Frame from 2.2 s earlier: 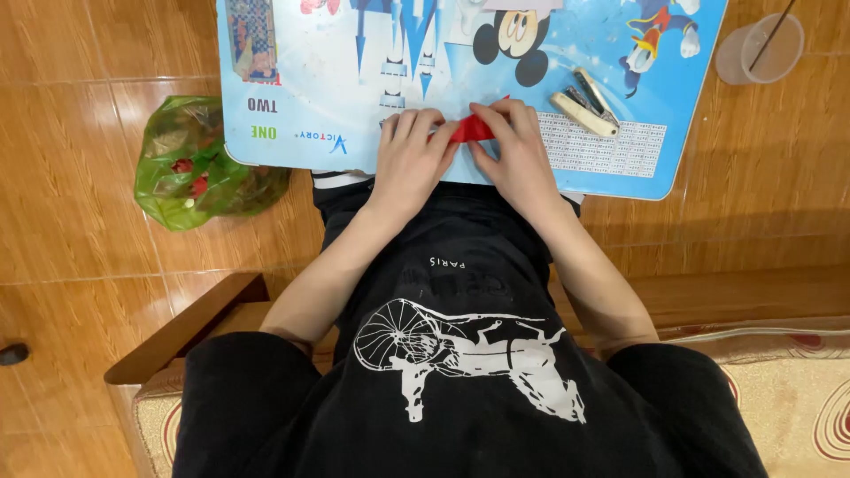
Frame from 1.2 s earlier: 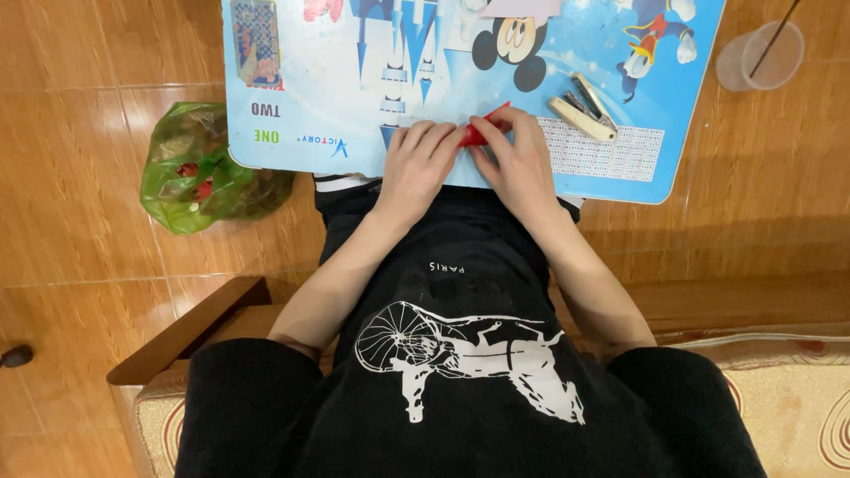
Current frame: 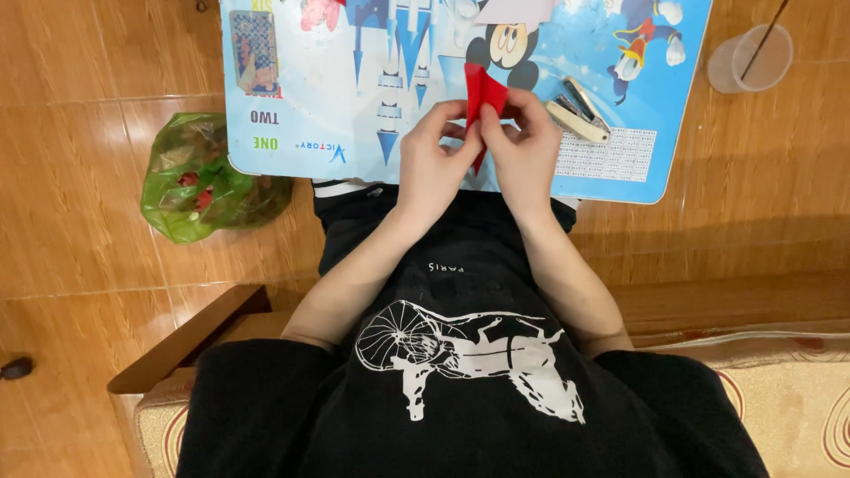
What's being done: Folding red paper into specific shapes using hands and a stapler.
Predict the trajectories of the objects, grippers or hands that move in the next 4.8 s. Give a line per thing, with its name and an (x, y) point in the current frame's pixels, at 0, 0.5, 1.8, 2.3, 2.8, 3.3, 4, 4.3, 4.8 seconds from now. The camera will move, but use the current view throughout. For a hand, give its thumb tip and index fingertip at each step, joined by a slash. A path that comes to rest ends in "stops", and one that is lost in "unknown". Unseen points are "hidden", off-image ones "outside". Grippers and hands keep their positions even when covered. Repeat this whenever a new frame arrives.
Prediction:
folded red paper petal: (481, 104) (470, 94) (495, 122) (494, 123) (495, 133) (478, 153) (488, 125) (495, 132) (511, 116)
left hand: (481, 127)/(473, 106) (476, 95)/(464, 67) (472, 111)/(474, 101) (472, 112)/(473, 107) (479, 123)/(476, 119) (473, 119)/(472, 117) (469, 113)/(480, 109) (475, 125)/(480, 115) (484, 135)/(488, 116)
right hand: (487, 110)/(494, 96) (485, 109)/(499, 98) (502, 124)/(511, 112) (499, 131)/(508, 107) (484, 138)/(500, 124) (486, 148)/(502, 112) (495, 130)/(499, 128) (496, 133)/(507, 127) (513, 128)/(524, 102)

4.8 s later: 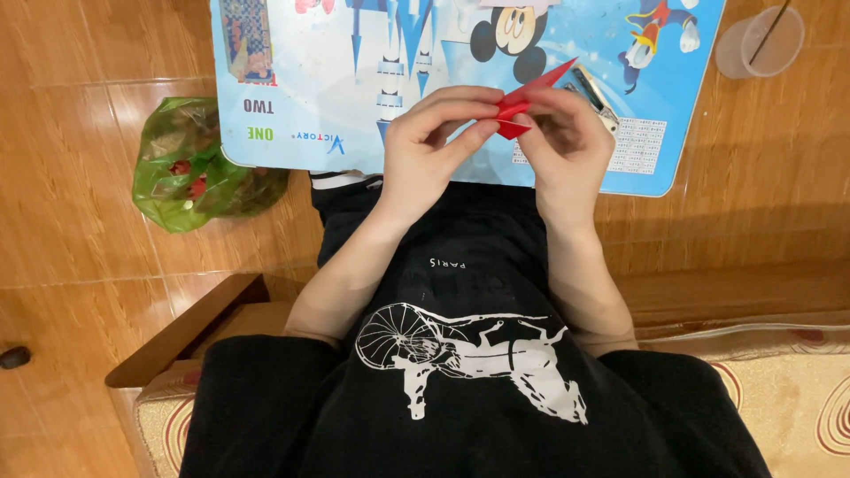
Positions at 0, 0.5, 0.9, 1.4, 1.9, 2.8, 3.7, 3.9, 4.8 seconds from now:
folded red paper petal: (518, 109) (533, 95) (537, 99) (534, 100) (544, 99) (550, 114) (550, 119) (536, 111) (487, 91)
cream stapler: (595, 98) (595, 98) (595, 98) (595, 98) (595, 98) (595, 98) (595, 98) (595, 98) (577, 94)
left hand: (489, 129)/(494, 109) (502, 141)/(494, 91) (500, 139)/(500, 118) (488, 123)/(490, 105) (506, 139)/(509, 111) (506, 139)/(513, 114) (501, 126)/(502, 109) (492, 121)/(490, 105) (443, 94)/(452, 90)
right hand: (520, 120)/(531, 93) (526, 120)/(557, 100) (516, 132)/(527, 122) (508, 144)/(516, 123) (518, 127)/(558, 99) (514, 133)/(510, 131) (519, 121)/(518, 126) (515, 123)/(514, 111) (549, 121)/(593, 63)

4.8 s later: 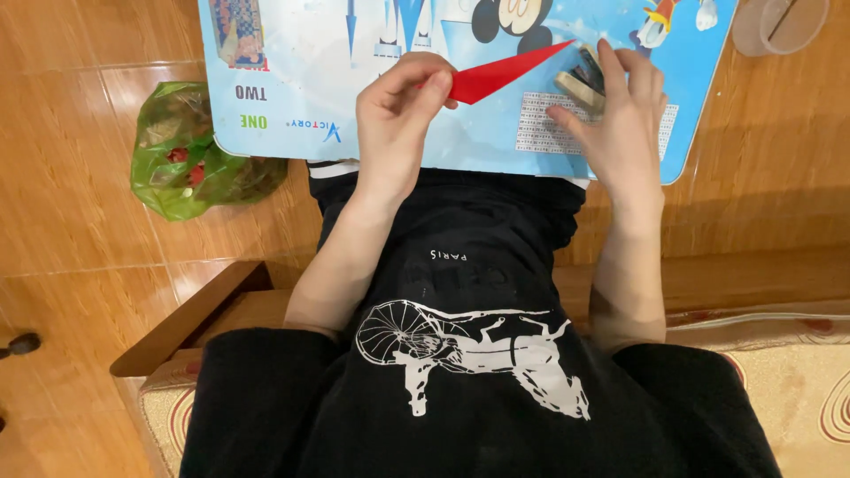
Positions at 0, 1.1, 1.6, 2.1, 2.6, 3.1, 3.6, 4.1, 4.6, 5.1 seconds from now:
folded red paper petal: (489, 78) (470, 57) (512, 121) (513, 102) (548, 110) (551, 112) (556, 118) (540, 97) (475, 42) (544, 88)
cream stapler: (584, 82) (540, 127) (504, 167) (533, 149) (536, 151) (533, 151) (541, 145) (537, 134) (591, 74) (592, 75)
left hand: (443, 81)/(452, 78) (431, 71)/(447, 61) (464, 103)/(483, 105) (467, 90)/(478, 89) (491, 120)/(495, 105) (494, 123)/(499, 107) (509, 158)/(510, 109) (497, 152)/(503, 86) (455, 89)/(462, 62) (508, 133)/(515, 103)
right hand: (554, 109)/(602, 48) (547, 150)/(561, 87) (489, 185)/(489, 122) (519, 173)/(540, 112) (524, 174)/(538, 114) (514, 177)/(523, 114) (521, 161)/(536, 118) (516, 152)/(525, 106) (573, 98)/(605, 50) (566, 60)/(559, 64)

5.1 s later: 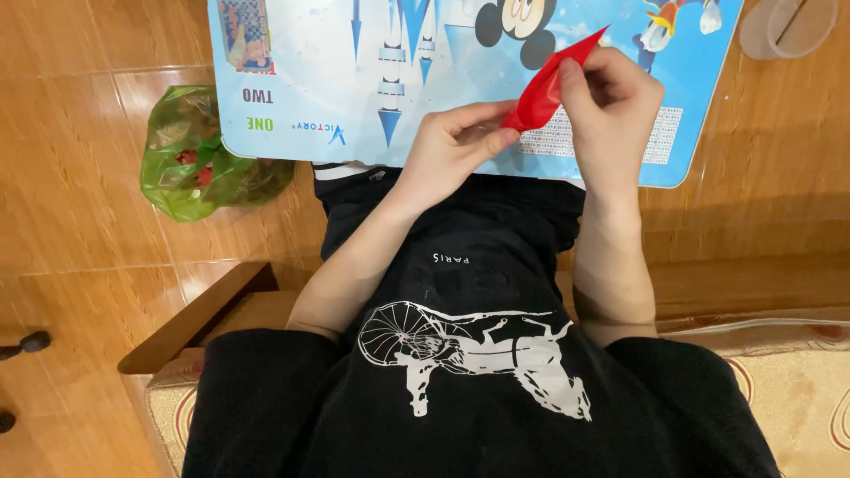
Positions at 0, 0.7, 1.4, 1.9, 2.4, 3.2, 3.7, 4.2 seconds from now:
folded red paper petal: (546, 90) (522, 116) (481, 87) (463, 90) (490, 83) (333, 7) hidden hidden
left hand: (510, 135)/(518, 105) (516, 127)/(522, 130) (481, 96)/(488, 98) (440, 70)/(464, 72) (471, 129)/(477, 97) (342, 23)/(338, 17) outside outside
right hand: (568, 63)/(561, 66) (541, 77)/(536, 69) (513, 117)/(511, 82) (487, 143)/(490, 132) (492, 135)/(492, 122) stops

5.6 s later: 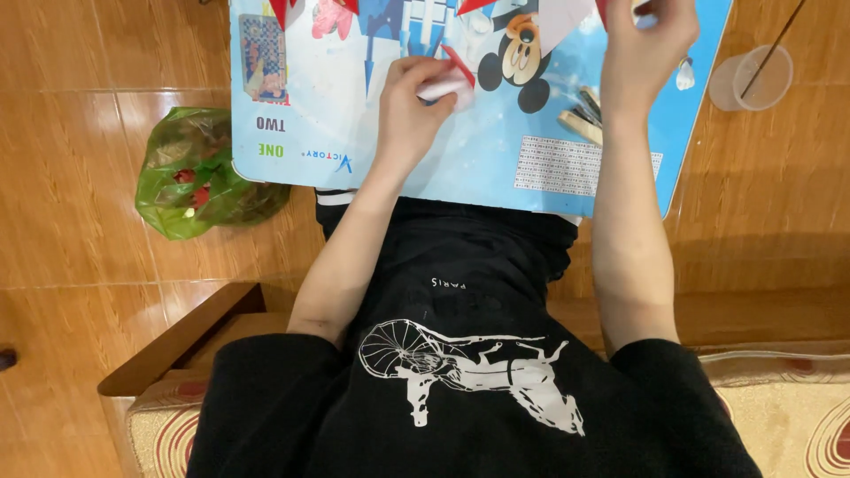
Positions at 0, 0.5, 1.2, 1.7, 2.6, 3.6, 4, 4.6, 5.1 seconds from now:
white paper triangle: (448, 88) (468, 123) (511, 89) (521, 98) (529, 136) (530, 136) (522, 121) (517, 122) (513, 128)
red paper triangle: hidden (498, 112) (505, 131) (520, 120) (534, 130) (535, 129) (525, 120) (519, 121) (514, 127)
left hand: (451, 98)/(448, 61) (496, 131)/(499, 90) (500, 119)/(496, 86) (492, 114)/(492, 102) (501, 124)/(493, 118) (501, 124)/(494, 116) (487, 109)/(490, 98) (479, 101)/(484, 97) (476, 101)/(479, 100)

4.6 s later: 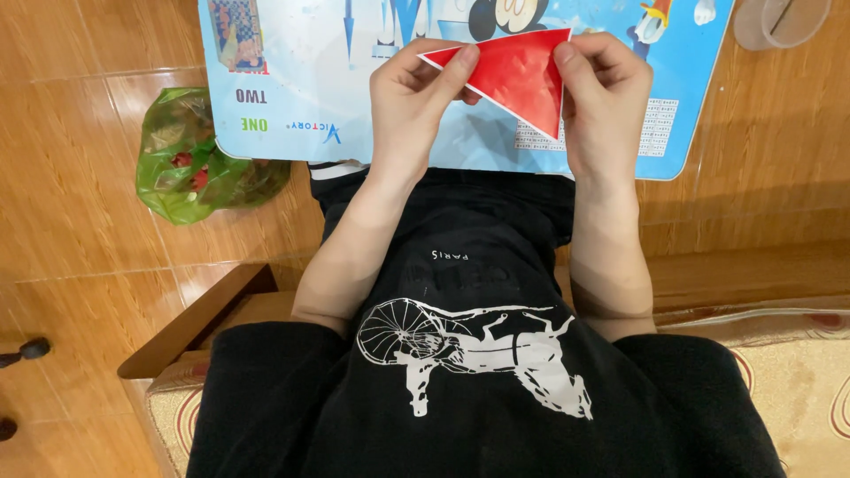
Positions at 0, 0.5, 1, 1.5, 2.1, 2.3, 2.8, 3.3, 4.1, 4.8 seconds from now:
white paper triangle: (513, 77) (509, 85) (489, 89) hidden hidden hidden hidden hidden hidden hidden
red paper triangle: (515, 76) (510, 84) (489, 89) (486, 93) (482, 99) (482, 98) (481, 98) (481, 96) (480, 98) (475, 94)
left hand: (467, 54)/(474, 50) (466, 55)/(469, 55) (459, 79)/(463, 47) (466, 91)/(468, 80) (466, 110)/(471, 95) (465, 115)/(471, 97) (462, 113)/(470, 102) (456, 112)/(472, 99) (458, 118)/(466, 102) (474, 143)/(467, 98)
right hand: (567, 48)/(561, 56) (552, 58)/(552, 51) (507, 73)/(508, 68) (502, 97)/(502, 85) (488, 124)/(489, 96) (491, 115)/(491, 97) (493, 116)/(491, 100) (501, 109)/(492, 93) (496, 112)/(494, 101) (492, 141)/(482, 97)

